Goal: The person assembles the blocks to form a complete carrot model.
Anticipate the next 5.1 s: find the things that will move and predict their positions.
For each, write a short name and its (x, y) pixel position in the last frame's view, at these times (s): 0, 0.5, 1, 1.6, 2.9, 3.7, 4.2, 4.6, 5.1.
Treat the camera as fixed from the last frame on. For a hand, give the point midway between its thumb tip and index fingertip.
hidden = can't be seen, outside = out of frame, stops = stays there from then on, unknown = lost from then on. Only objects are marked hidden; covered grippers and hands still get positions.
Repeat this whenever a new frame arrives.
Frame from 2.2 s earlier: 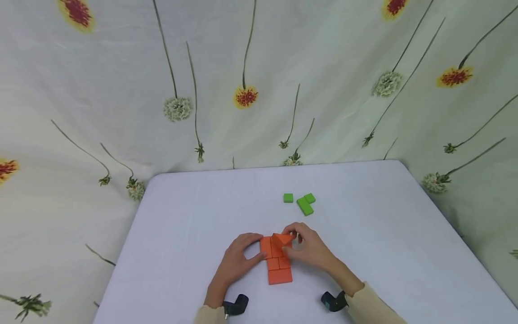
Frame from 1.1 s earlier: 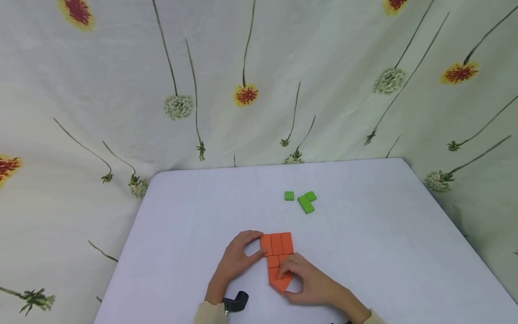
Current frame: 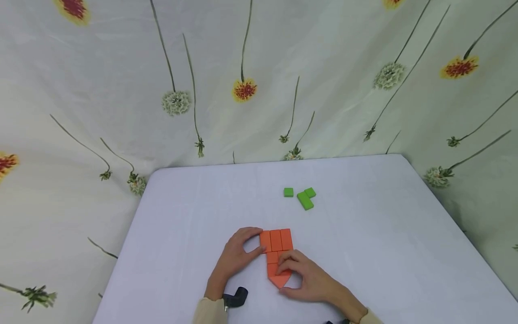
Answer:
green rectangular block: (305, 201) (305, 201) (305, 201) (305, 201) (302, 203) (290, 211) (278, 218) (276, 222) (275, 225)
right hand: (268, 283) (269, 282) (270, 277) (282, 243) (296, 206) (286, 214) (274, 220) (273, 223) (272, 225)

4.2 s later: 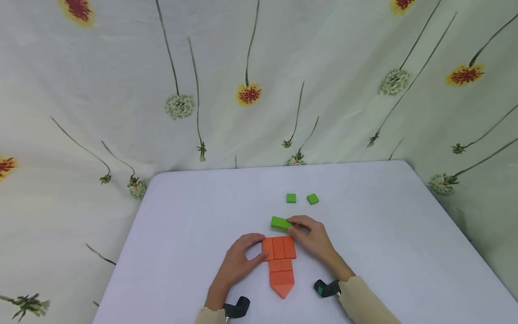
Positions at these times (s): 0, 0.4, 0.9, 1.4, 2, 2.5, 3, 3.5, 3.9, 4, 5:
small green square block: (291, 198) (291, 198) (291, 198) (291, 198) (291, 198) (291, 198) (291, 198) (290, 201) (288, 204) (288, 204) (267, 222)
right hand: (277, 226) (276, 229) (274, 231) (277, 228) (281, 216) (284, 200) (278, 198) (280, 200) (279, 204) (279, 204) (259, 222)

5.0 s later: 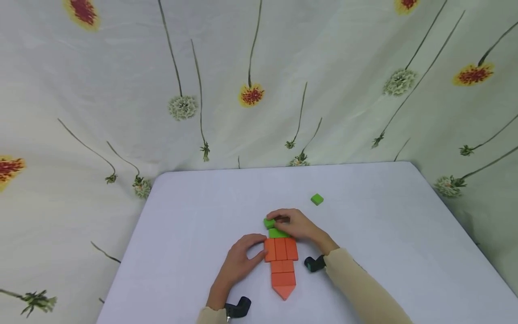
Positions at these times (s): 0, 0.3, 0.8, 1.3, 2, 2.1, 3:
small green square block: (317, 199) (317, 199) (317, 199) (317, 199) (311, 203) (310, 204) (294, 222)
right hand: (262, 222) (261, 223) (272, 214) (302, 198) (302, 202) (301, 203) (284, 221)

